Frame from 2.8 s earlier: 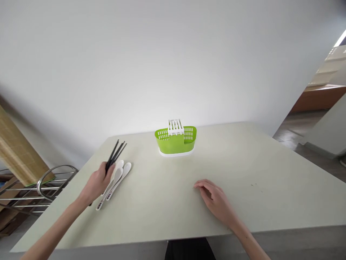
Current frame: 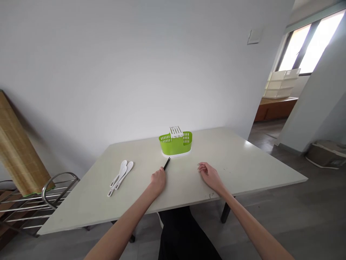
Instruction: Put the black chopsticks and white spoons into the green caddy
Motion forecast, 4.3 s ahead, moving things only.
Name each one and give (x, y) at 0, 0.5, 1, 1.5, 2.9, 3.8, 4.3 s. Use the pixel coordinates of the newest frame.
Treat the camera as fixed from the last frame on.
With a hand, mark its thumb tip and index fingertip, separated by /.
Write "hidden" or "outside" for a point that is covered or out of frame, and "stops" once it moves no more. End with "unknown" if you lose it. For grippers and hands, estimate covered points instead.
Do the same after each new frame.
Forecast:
white plastic spoon: (118, 180) (118, 180) (119, 177) (121, 174) (194, 162) hidden hidden
left hand: (160, 175)/(162, 172) (163, 172)/(164, 169) (132, 176)/(125, 170) (124, 176)/(118, 178) (181, 178)/(181, 169) (143, 178)/(144, 177) (145, 179)/(146, 179)
right hand: (201, 169)/(199, 164) (202, 169)/(199, 165) (203, 169)/(200, 166) (203, 170)/(200, 166) (189, 157)/(190, 162) unknown

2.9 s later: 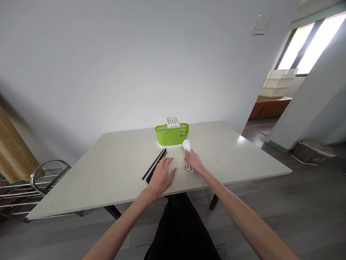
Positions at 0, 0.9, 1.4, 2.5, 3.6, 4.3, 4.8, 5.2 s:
white plastic spoon: (188, 154) hidden hidden (198, 153) (197, 157) stops
left hand: (175, 168)/(175, 160) (136, 168)/(137, 167) (138, 169)/(139, 169) (138, 169)/(140, 170) stops

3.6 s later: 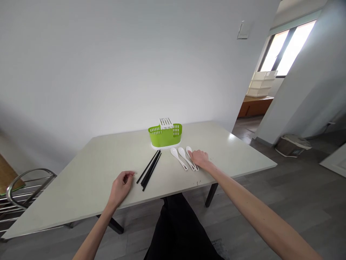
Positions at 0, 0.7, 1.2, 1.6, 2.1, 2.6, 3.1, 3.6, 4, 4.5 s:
pair of black chopsticks: (148, 167) (148, 167) (148, 167) (148, 167) (148, 167) (148, 167) (148, 167) (147, 165) (149, 162) (133, 163)
left hand: (133, 174)/(134, 174) (133, 175)/(134, 175) (133, 174)/(134, 174) (133, 175)/(136, 175) (133, 176)/(137, 176) (135, 175)/(137, 175) (143, 173)/(139, 176) (143, 172)/(139, 174) (147, 166)/(144, 169) (131, 169)/(126, 174)
right hand: (189, 151)/(193, 158) (201, 155)/(204, 164) (201, 155)/(204, 165) (201, 156)/(204, 165) (201, 156)/(204, 165) (200, 156)/(204, 166) (200, 156)/(204, 166) (201, 158)/(205, 167) stops

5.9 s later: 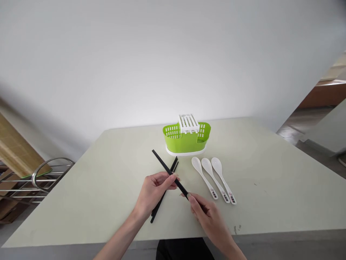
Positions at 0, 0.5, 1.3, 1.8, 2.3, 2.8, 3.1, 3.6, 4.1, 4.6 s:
pair of black chopsticks: (171, 174) (139, 105) (175, 119) (176, 122) stops
pair of black chopsticks: (163, 191) (163, 191) (163, 191) (163, 191) (163, 191) (163, 191) (163, 191) (160, 177) (153, 176) (169, 171)
left hand: (178, 176)/(179, 183) (146, 104)/(145, 109) (178, 119)/(175, 121) (176, 124)/(171, 119) (168, 133)/(167, 124) (165, 159)/(163, 157) (168, 180)/(162, 179) (156, 178)/(153, 182) (155, 176)/(150, 181) (171, 166)/(174, 172)
right hand: (189, 197)/(183, 208) (186, 204)/(177, 201) (184, 201)/(177, 203) (185, 200)/(178, 202) (185, 201)/(178, 202) (186, 203)/(178, 201) (186, 203)/(179, 200) (187, 204)/(179, 201) (188, 204)/(180, 202) (190, 201)/(183, 197)

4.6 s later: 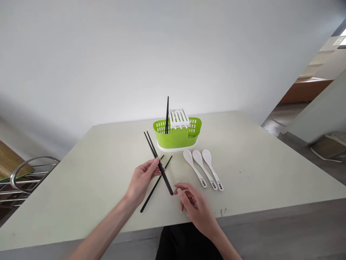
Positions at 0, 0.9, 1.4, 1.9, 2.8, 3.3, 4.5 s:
pair of black chopsticks: (159, 164) (138, 148) (156, 110) (164, 115) stops
pair of black chopsticks: (155, 186) (155, 186) (155, 186) (155, 186) (155, 186) (155, 185) (154, 151)
left hand: (161, 160)/(165, 166) (140, 146)/(142, 149) (161, 110)/(155, 110) (168, 118)/(163, 120) (148, 167)/(143, 167) (157, 181)/(158, 178) (159, 157)/(155, 155)
right hand: (180, 191)/(174, 188) (186, 188)/(185, 175) (185, 187)/(183, 175) (183, 188)/(179, 178) stops

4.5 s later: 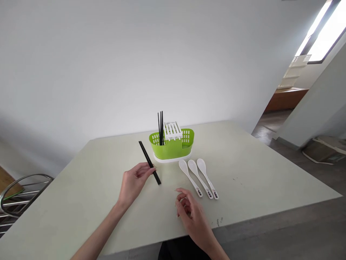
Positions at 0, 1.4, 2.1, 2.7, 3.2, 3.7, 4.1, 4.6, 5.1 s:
pair of black chopsticks: (150, 163) (155, 128) stops
white plastic spoon: (207, 177) (207, 177) (207, 177) (206, 172) (210, 164) (182, 185) (183, 191) (179, 191) (177, 188)
left hand: (155, 168)/(152, 167) (158, 130)/(154, 131) (130, 156)/(132, 161) (127, 171)/(129, 177) (129, 171)/(131, 176) (165, 177)/(173, 191) (176, 186)/(171, 202) (174, 197)/(177, 192) (167, 196)/(172, 186)
right hand: (178, 200)/(175, 192) (176, 199)/(170, 195) (181, 196)/(176, 192) (210, 176)/(212, 176) (216, 170)/(219, 178) (192, 192)/(194, 196) (190, 195)/(190, 195) (187, 195)/(186, 194) (193, 195)/(189, 189)

